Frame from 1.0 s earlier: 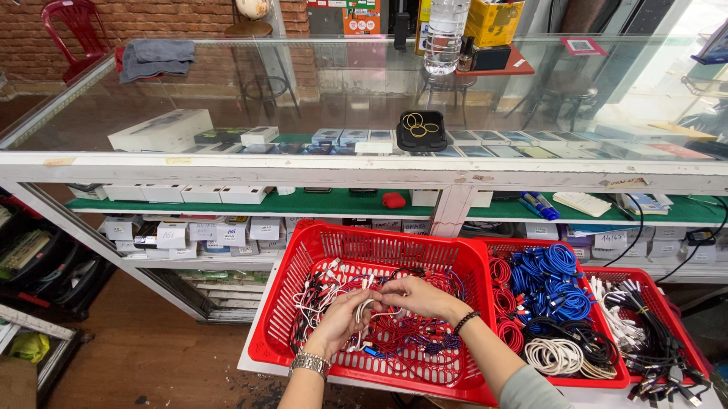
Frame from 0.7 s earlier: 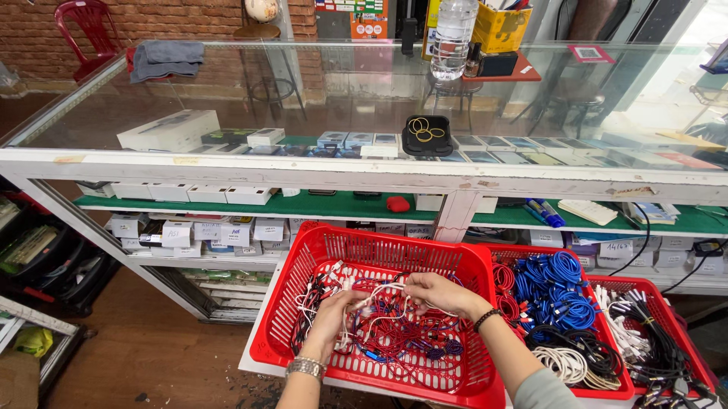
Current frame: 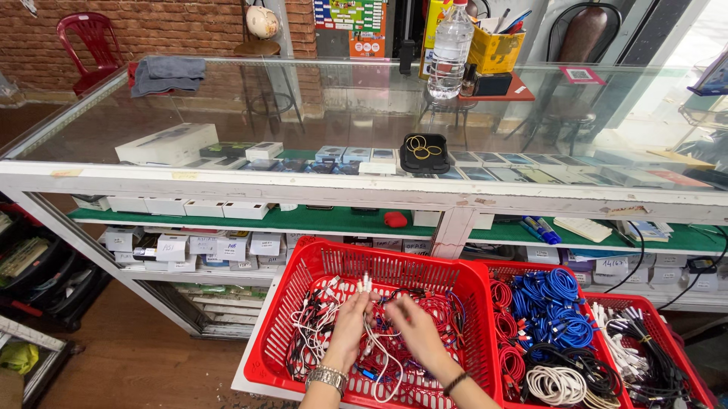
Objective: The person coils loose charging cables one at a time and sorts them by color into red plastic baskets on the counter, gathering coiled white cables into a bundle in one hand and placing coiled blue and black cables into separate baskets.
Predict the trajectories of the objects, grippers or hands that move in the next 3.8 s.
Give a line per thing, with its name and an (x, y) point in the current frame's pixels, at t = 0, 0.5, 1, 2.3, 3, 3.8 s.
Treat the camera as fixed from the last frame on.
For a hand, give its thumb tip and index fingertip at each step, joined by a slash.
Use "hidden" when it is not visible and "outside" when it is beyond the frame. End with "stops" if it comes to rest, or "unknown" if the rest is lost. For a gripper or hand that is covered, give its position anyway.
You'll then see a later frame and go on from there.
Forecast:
bundle of white charging cables: (369, 318) (370, 319) (354, 319) (334, 311) (270, 313) (321, 312)
left hand: (367, 292)/(381, 298) (373, 303)/(388, 310) (361, 293)/(369, 306) (336, 293)/(348, 293) (269, 288)/(282, 297) (317, 285)/(331, 287)
right hand: (383, 311)/(385, 313) (384, 288)/(375, 273) (352, 288)/(346, 281) (338, 306)/(345, 298) (335, 350)/(336, 345) (350, 315)/(346, 322)

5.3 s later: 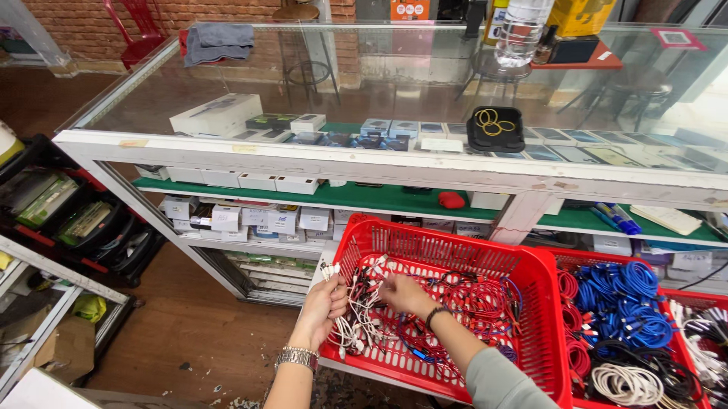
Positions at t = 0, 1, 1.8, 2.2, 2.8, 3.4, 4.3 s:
bundle of white charging cables: (339, 300) (353, 281) (375, 288) (367, 293) (343, 291) (334, 292) (356, 291)
white charging cable: hidden hidden hidden hidden hidden (382, 265) (405, 274)
left hand: (339, 273)/(345, 282) (353, 252)/(365, 262) (373, 264)/(384, 271) (371, 267)/(380, 277) (344, 267)/(351, 280) (335, 265)/(343, 274) (357, 254)/(360, 270)
right hand: (375, 293)/(379, 291) (368, 287)/(373, 280) (386, 308)/(390, 296) (381, 273)/(383, 267) (356, 245)/(358, 244) (383, 253)/(389, 243) (436, 272)/(428, 269)

